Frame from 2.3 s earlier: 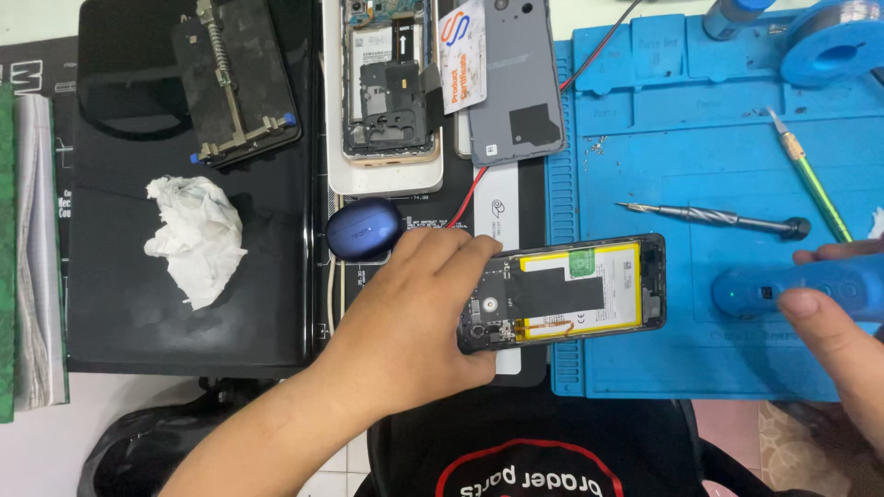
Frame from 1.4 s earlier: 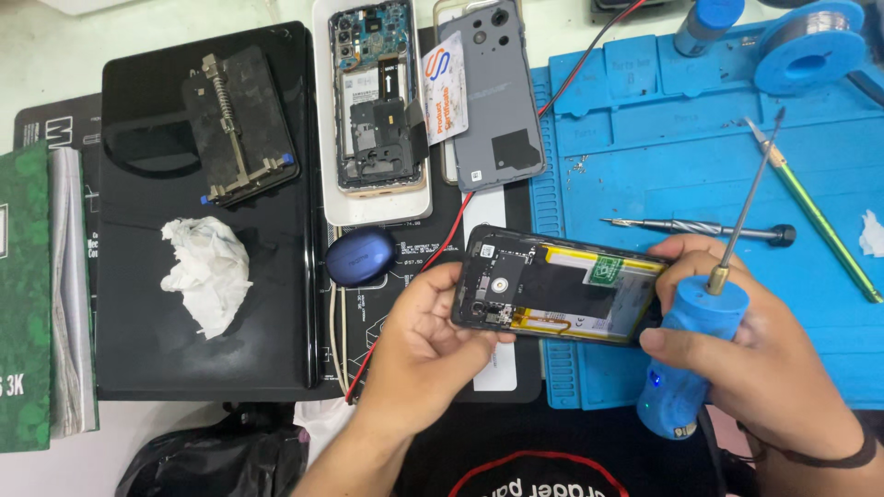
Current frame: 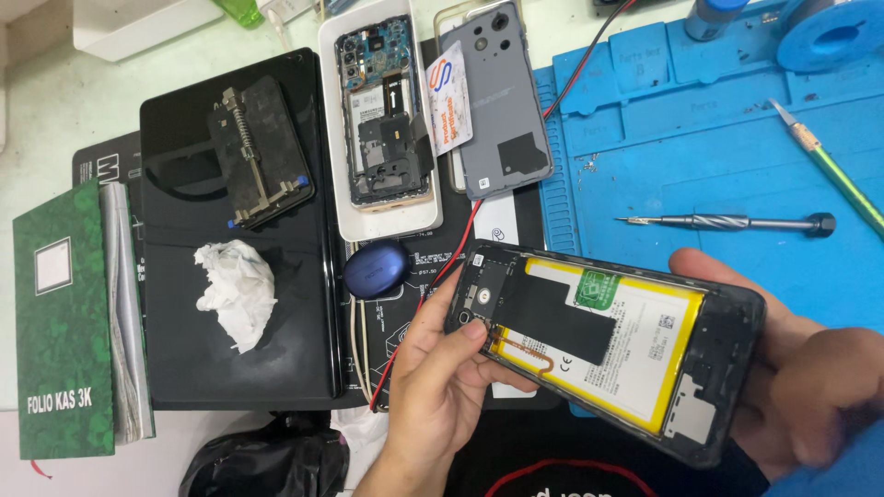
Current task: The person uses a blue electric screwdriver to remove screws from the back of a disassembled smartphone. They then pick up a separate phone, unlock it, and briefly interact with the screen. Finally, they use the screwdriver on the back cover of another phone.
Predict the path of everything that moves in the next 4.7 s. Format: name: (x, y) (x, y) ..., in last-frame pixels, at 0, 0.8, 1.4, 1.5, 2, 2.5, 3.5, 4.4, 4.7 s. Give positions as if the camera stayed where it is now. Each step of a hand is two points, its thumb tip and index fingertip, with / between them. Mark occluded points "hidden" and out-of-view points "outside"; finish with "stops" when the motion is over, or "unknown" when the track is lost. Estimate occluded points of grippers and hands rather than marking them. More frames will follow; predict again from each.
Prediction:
opened smartphone with yellow-edged battery: (591, 335) (583, 334) (589, 320) (588, 317) (576, 323) (562, 321) stops
blue electric screwdriver: (796, 379) (844, 451) (777, 316) (765, 310) (761, 298) (851, 301) (770, 455) outside (834, 377)
left hand: (472, 326)/(486, 262) (477, 336)/(454, 264) (537, 391)/(498, 288) (538, 392)/(499, 290) (550, 415)/(452, 295) (541, 388)/(443, 278) (588, 492)/(577, 474) (466, 426)/(455, 428) (549, 451)/(527, 405)
right hand: (768, 350)/(770, 353) (759, 394)/(775, 408) (729, 361)/(742, 322) (721, 359)/(734, 315) (706, 340)/(711, 283) (786, 343)/(801, 280) (787, 464)/(762, 431) (858, 396)/(835, 353) (818, 391)/(811, 361)

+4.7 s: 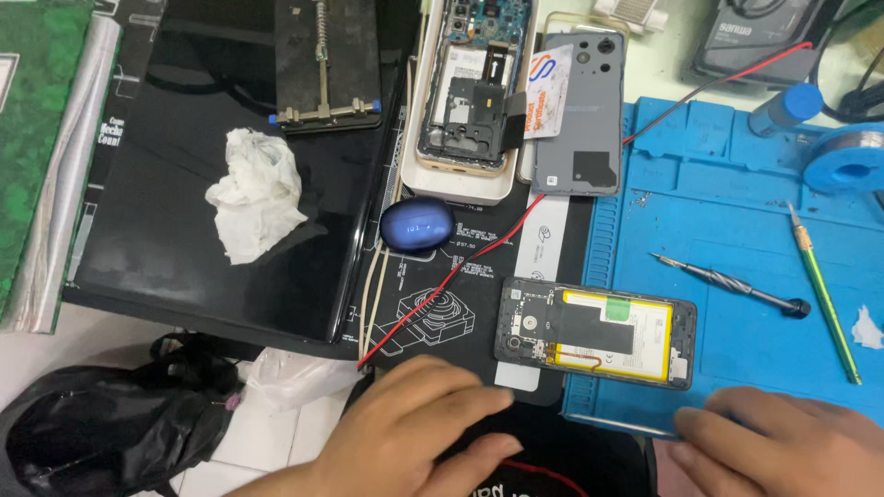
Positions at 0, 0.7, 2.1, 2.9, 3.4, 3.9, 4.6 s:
blue electric screwdriver: (711, 445) (797, 410) (701, 339) (680, 385) (789, 386) (799, 337) (742, 415)
left hand: (500, 453)/(493, 404) (351, 397)/(334, 384) (482, 330)/(477, 299) (528, 382)/(532, 360) (385, 382)/(386, 358) (303, 351)/(297, 352) outside/(460, 477)
right hand: (697, 454)/(697, 428) (737, 428)/(746, 387) (651, 375)/(674, 276) (620, 399)/(614, 353) (724, 403)/(708, 372) (740, 379)/(731, 320) (750, 438)/(721, 380)

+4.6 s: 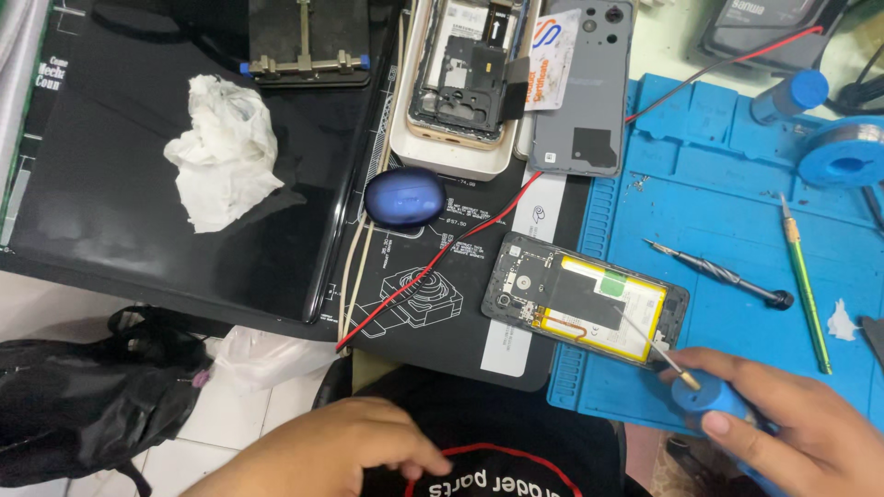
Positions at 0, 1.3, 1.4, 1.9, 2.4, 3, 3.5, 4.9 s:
blue electric screwdriver: (707, 398) (671, 405) (670, 406) (674, 410) (664, 415) (659, 417) (649, 423) (744, 458)
left hand: (399, 496)/(437, 457) (548, 348)/(495, 251) (548, 352)/(496, 253) (548, 356)/(493, 256) (541, 353)/(488, 254) (541, 352)/(488, 256) (537, 354)/(486, 258) (530, 375)/(478, 262)
right hand: (714, 420)/(690, 364) (670, 447)/(669, 364) (669, 453)/(664, 364) (669, 446)/(669, 365) (665, 462)/(663, 370) (647, 456)/(658, 373) (632, 461)/(653, 377) (728, 481)/(733, 411)

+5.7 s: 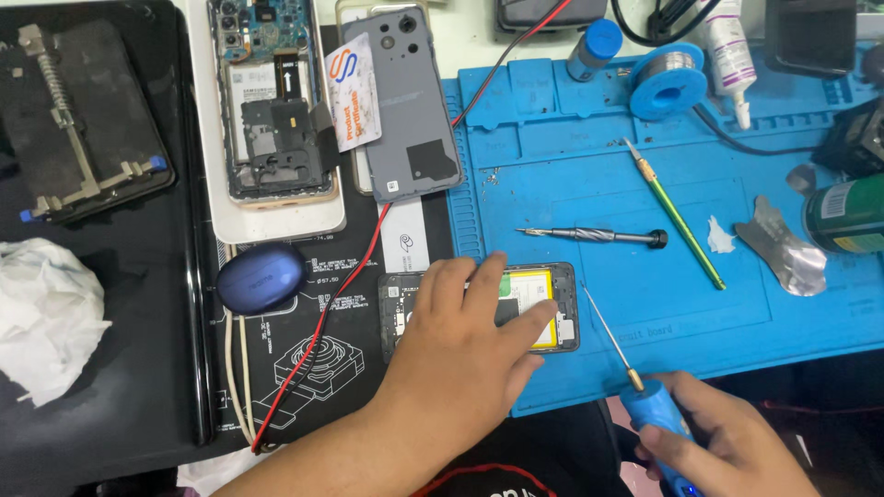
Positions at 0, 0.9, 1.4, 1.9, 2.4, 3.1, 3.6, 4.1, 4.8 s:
blue electric screwdriver: (652, 411) (603, 408) (603, 409) (608, 411) (613, 409) (603, 409) (618, 406) (659, 391) (675, 387)
left hand: (534, 370)/(548, 308) (551, 362)/(573, 311) (554, 364)/(575, 310) (556, 364)/(571, 307) (554, 365)/(570, 311) (549, 363)/(563, 311) (558, 359)/(574, 308) (574, 353)/(601, 301) (602, 350)/(613, 299)
right hand: (647, 438)/(636, 391) (588, 425)/(599, 394) (587, 425)/(594, 395) (602, 445)/(603, 377) (603, 443)/(601, 379) (596, 444)/(596, 371) (610, 438)/(607, 383) (636, 406)/(643, 357) (664, 392)/(682, 356)

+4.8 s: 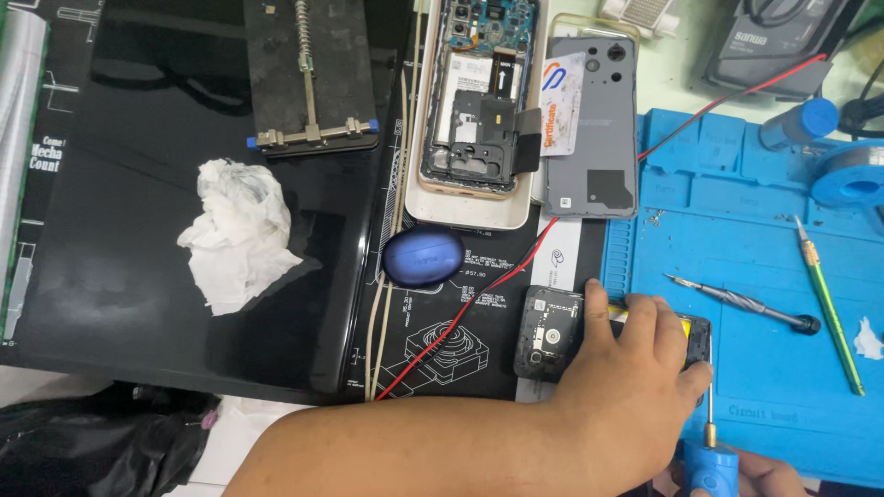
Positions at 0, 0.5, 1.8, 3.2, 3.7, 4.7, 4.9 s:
blue electric screwdriver: (711, 469) (699, 483) (677, 473) (637, 496) outside (618, 493) outside
left hand: (671, 414)/(693, 365) (663, 417)/(700, 373) (629, 415)/(673, 366) (606, 410)/(652, 384) (598, 407)/(650, 384) (595, 404)/(645, 385) (595, 403)/(643, 386)
right hand: (700, 471)/(725, 440) (686, 493)/(720, 456) (662, 493)/(690, 427) outside/(650, 463) outside/(634, 489) outside/(629, 472) outside/(625, 485)

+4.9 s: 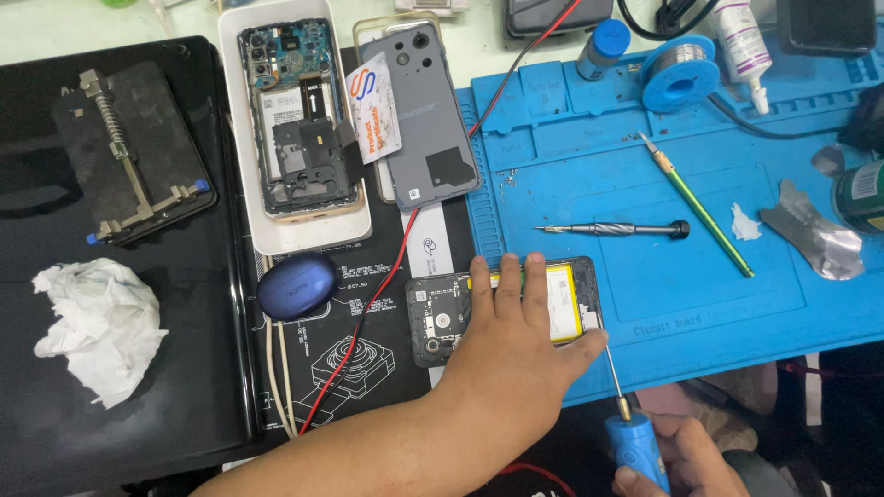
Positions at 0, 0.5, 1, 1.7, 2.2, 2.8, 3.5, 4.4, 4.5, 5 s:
opened smartphone with yellow-edged battery: (506, 312) (506, 312) (480, 321) (462, 309) (469, 311) stops
blue electric screwdriver: (633, 442) (638, 457) (757, 386) (635, 425) (640, 417) (640, 418) (629, 416) (634, 428) (633, 425) (707, 400)
left hand: (556, 360)/(598, 329) (540, 356)/(572, 326) (514, 358)/(567, 277) (524, 376)/(566, 326) (571, 390)/(583, 326) (577, 393)/(583, 327) (570, 391)/(576, 323) (569, 394)/(574, 323) (571, 395)/(578, 325) (536, 370)/(534, 312)
right hand: (622, 465)/(639, 424) (628, 478)/(644, 434) (763, 428)/(743, 351) (639, 444)/(631, 394) (637, 437)/(634, 392) (640, 438)/(637, 391) (628, 436)/(621, 389) (642, 454)/(635, 415) (635, 449)/(632, 404) (688, 418)/(662, 361)

